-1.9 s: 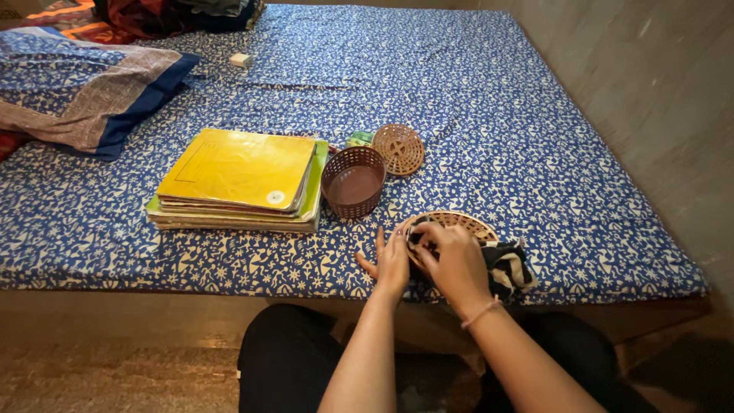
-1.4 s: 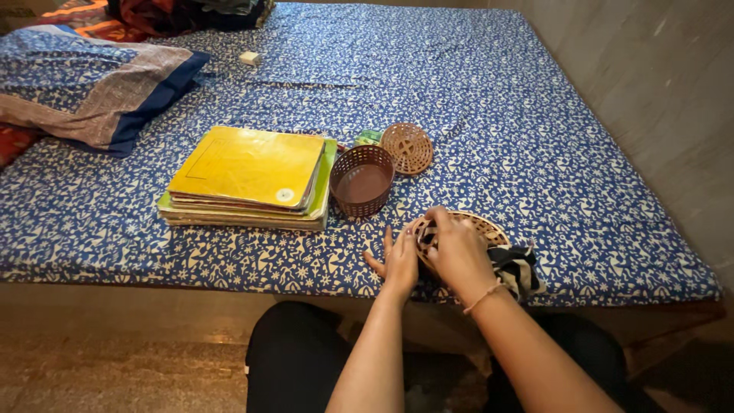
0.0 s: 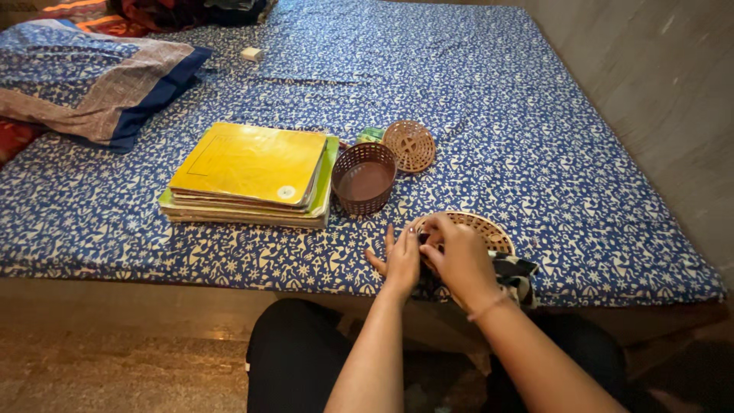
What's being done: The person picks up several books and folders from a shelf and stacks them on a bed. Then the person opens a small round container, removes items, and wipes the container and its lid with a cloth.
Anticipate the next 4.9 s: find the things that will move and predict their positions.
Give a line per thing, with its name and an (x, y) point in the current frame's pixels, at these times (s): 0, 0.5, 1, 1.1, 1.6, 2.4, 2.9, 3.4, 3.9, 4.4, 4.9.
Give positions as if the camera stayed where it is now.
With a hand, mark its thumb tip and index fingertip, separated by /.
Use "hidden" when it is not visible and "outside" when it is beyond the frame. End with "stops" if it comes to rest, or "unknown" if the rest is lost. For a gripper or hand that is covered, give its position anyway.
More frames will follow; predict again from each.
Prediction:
black and cream striped cloth: (512, 275) (505, 257) (494, 277) (494, 277) (502, 284) (502, 268) (489, 264) (501, 288) (503, 293) (480, 319) (488, 247)
right hand: (422, 246)/(426, 228) (491, 271)/(491, 250) (434, 277)/(418, 245) (429, 265)/(412, 237) (422, 266)/(420, 236) (453, 214)/(456, 215) (479, 219)/(491, 219) (517, 241)/(518, 247) (522, 238)/(512, 243) (511, 285)/(515, 283) (458, 268)/(478, 231)

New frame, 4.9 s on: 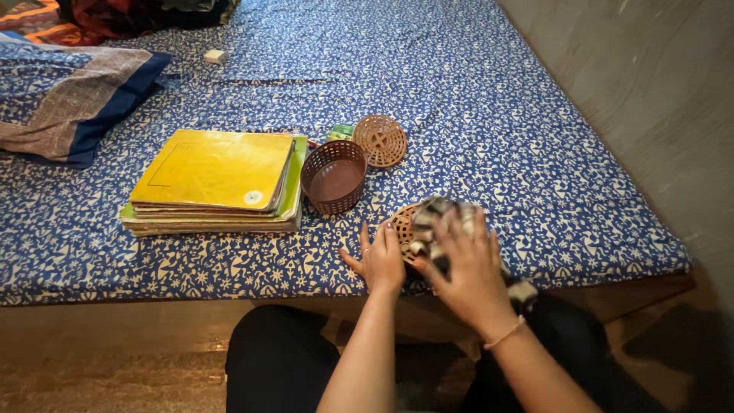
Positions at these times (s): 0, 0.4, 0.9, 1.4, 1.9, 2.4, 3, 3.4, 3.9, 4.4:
black and cream striped cloth: (453, 233) (460, 227) (446, 242) (453, 231) (447, 215) (447, 241) (446, 218) (443, 236) (446, 250) (438, 243)
right hand: (425, 257)/(443, 218) (462, 237)/(468, 215) (418, 263)/(414, 242) (460, 248)/(455, 228) (455, 220)/(451, 200) (457, 255)/(450, 236) (445, 232)/(452, 209) (441, 259)/(451, 231) (444, 211)/(452, 188) (433, 269)/(437, 245)

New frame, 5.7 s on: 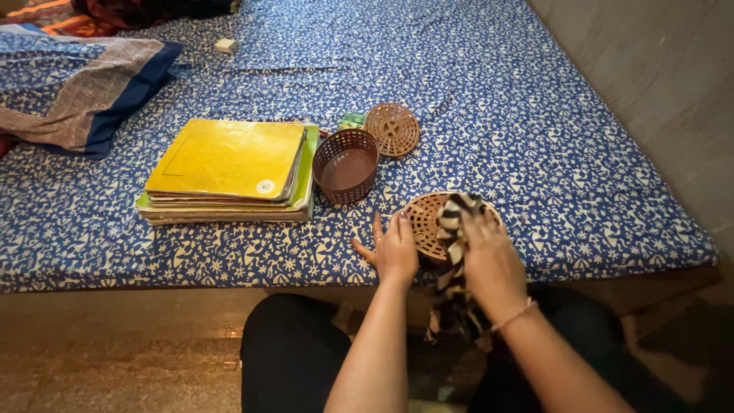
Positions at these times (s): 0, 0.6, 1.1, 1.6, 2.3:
black and cream striped cloth: (455, 252) (459, 254) (447, 256) (455, 249) (441, 260)
right hand: (470, 234)/(465, 212) (480, 222)/(473, 204) (468, 264)/(462, 235) (478, 207)/(478, 186) (460, 271)/(461, 245)

